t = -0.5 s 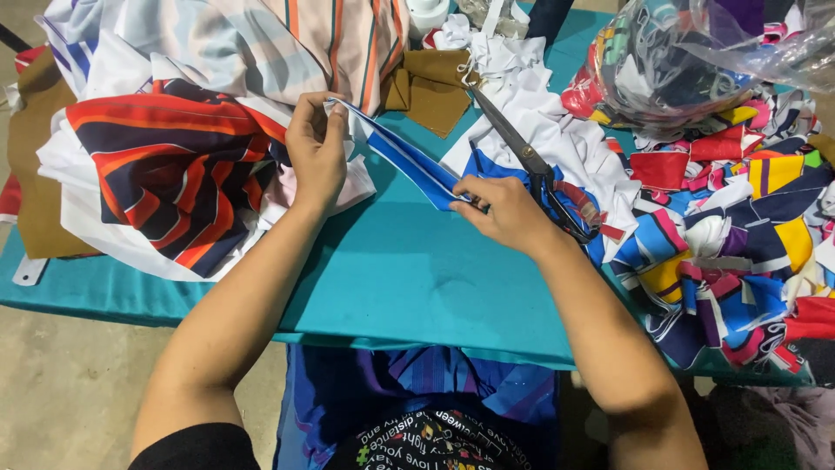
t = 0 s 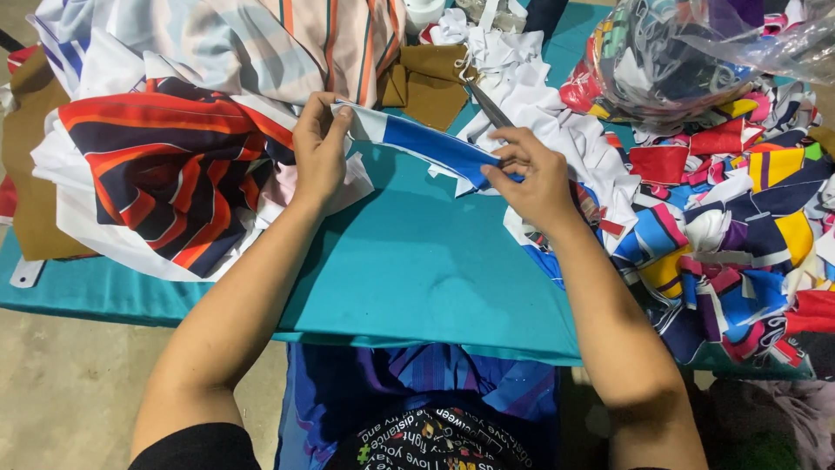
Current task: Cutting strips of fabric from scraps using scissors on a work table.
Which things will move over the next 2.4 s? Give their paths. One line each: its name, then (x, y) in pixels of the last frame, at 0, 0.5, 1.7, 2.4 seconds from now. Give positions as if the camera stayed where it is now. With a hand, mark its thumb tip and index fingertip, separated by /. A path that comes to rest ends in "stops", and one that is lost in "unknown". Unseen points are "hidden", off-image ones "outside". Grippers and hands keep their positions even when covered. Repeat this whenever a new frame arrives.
blue and white fabric strip: (424, 144) (470, 158) (431, 183) (442, 189)
left hand: (345, 108)/(349, 103) (409, 151)/(409, 146) (434, 179)/(433, 182) (431, 172)/(432, 145)
right hand: (484, 170)/(487, 145) (532, 139)/(536, 131) (442, 192)/(433, 181) (438, 185)/(440, 184)

